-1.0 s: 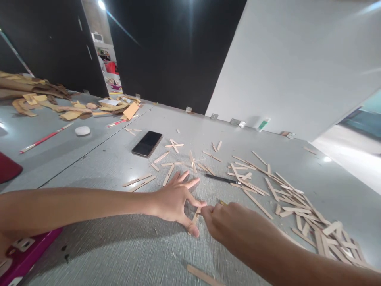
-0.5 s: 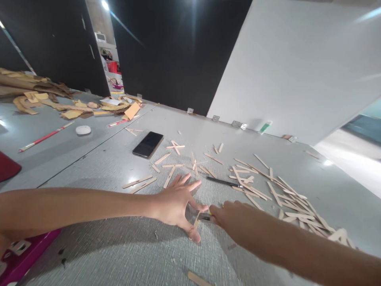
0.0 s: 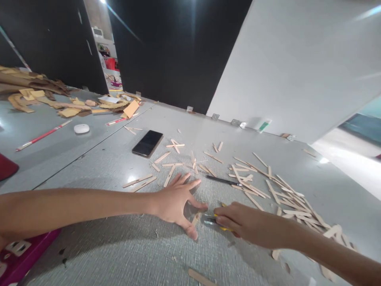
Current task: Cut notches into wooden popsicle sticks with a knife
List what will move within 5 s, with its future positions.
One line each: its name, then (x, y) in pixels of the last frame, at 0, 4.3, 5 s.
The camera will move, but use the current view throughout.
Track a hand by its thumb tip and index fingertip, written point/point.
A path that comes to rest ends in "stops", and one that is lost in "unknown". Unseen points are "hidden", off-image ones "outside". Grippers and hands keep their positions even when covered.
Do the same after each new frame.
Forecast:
short notched popsicle stick: (196, 220) (221, 209) (210, 216)
large yellow utility knife: (221, 222) (250, 225) (237, 194)
left hand: (196, 250)/(207, 208) (204, 201)/(196, 221) (195, 224)/(184, 218)
right hand: (217, 214)/(227, 231) (264, 180)/(249, 183) (242, 204)/(230, 200)

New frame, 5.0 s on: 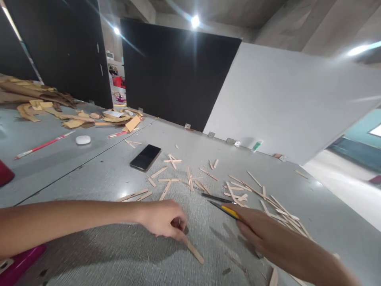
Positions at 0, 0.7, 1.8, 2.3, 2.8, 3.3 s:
short notched popsicle stick: (203, 235) (196, 242) (198, 242) (197, 242) (198, 244) (197, 241)
large yellow utility knife: (230, 212) (226, 245) (211, 244) (206, 242) (202, 239) (220, 250)
left hand: (188, 243)/(176, 236) outside/(204, 250) outside/(204, 246) outside/(203, 247) outside/(203, 246) outside/(203, 247)
right hand: (234, 223)/(224, 218) (225, 248)/(206, 228) (217, 247)/(198, 235) (223, 249)/(197, 236) (204, 238)/(201, 253) (221, 250)/(203, 231)

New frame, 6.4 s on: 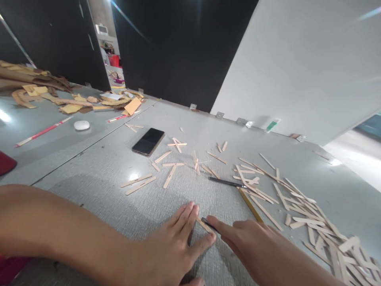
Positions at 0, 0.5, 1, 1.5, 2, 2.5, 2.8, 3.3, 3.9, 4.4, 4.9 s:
short notched popsicle stick: (205, 226) (206, 226) (206, 227) (207, 228) (207, 229) (207, 233) (199, 213) (195, 211) (196, 215) stops
large yellow utility knife: (211, 226) (211, 226) (210, 226) (218, 225) (239, 231) (248, 228) (250, 226) (220, 221) (224, 224) (212, 220) (207, 221)
left hand: (203, 285)/(215, 234) outside/(216, 236) outside/(214, 235) (197, 284)/(213, 235) (204, 285)/(214, 236) (183, 233)/(192, 232) (174, 223)/(184, 225) (189, 206)/(186, 219) (189, 210)/(187, 216) (195, 214)/(185, 220) (197, 213)/(185, 218)
right hand: (241, 240)/(206, 221) (246, 248)/(208, 224) (217, 226)/(214, 242) (223, 226)/(207, 229) (220, 225)/(204, 219) (223, 204)/(211, 196) (228, 198)/(216, 189) (234, 233)/(204, 211) (241, 240)/(204, 213) (244, 241)/(209, 216) (233, 247)/(206, 231)

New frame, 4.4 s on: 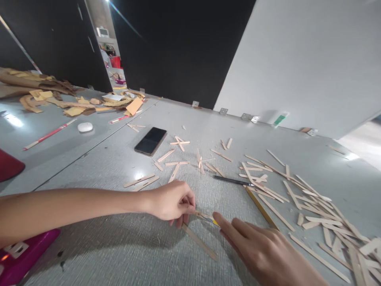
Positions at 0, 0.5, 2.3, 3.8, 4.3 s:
short notched popsicle stick: (200, 214) (200, 215) (201, 216) (223, 194) (222, 193)
large yellow utility knife: (217, 222) (212, 223) (221, 229) (345, 248) (345, 248)
left hand: (200, 215)/(190, 220) (202, 213)/(190, 218) (199, 211)/(189, 219) (229, 215)/(200, 211) (221, 206)/(194, 210)
right hand: (253, 243)/(215, 217) (241, 249)/(212, 232) (222, 228)/(221, 245) unknown

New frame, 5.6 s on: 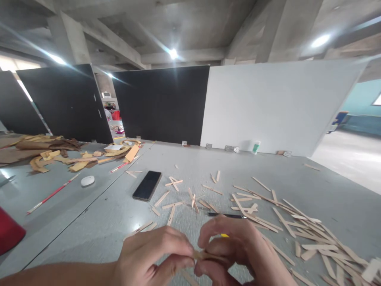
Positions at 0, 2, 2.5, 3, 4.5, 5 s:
short notched popsicle stick: (202, 256) (198, 262) (199, 254) (206, 248) (196, 259) (197, 259)
left hand: (190, 252)/(195, 258) (190, 263)/(195, 272) (189, 258)/(193, 261) (194, 253)/(194, 258) (190, 259)/(184, 264) (191, 261)/(186, 264)

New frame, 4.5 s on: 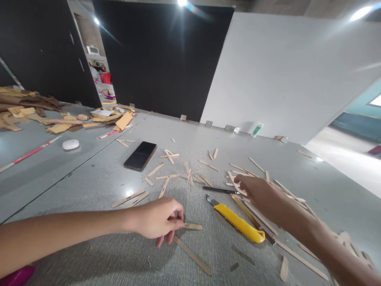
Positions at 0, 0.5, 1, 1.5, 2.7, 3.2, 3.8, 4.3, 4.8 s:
short notched popsicle stick: (190, 226) (191, 226) (192, 231) (188, 228) (184, 230) (185, 228) (194, 221) (194, 218) (194, 215)
slim yellow craft knife: (253, 219) (253, 219) (253, 219) (253, 219) (253, 219) (253, 219) (240, 205) (242, 194) (229, 199)
plain popsicle stick: (215, 153) (215, 153) (223, 156) (199, 219) (197, 219) (197, 215) (226, 261) stops
left hand: (184, 226)/(178, 230) (185, 228)/(180, 230) (186, 230)/(176, 233) (186, 229)/(175, 233) (183, 227)/(177, 233) (184, 228)/(177, 233) (186, 221)/(180, 226) (187, 220)/(178, 232) (190, 220)/(179, 228)
right hand: (244, 186)/(235, 187) (216, 165)/(217, 159) (219, 161)/(220, 155) (207, 221)/(203, 220) (192, 218)/(194, 236) (196, 216)/(197, 234) (241, 228)/(250, 244) (248, 206)/(242, 200) (239, 207)/(232, 219)

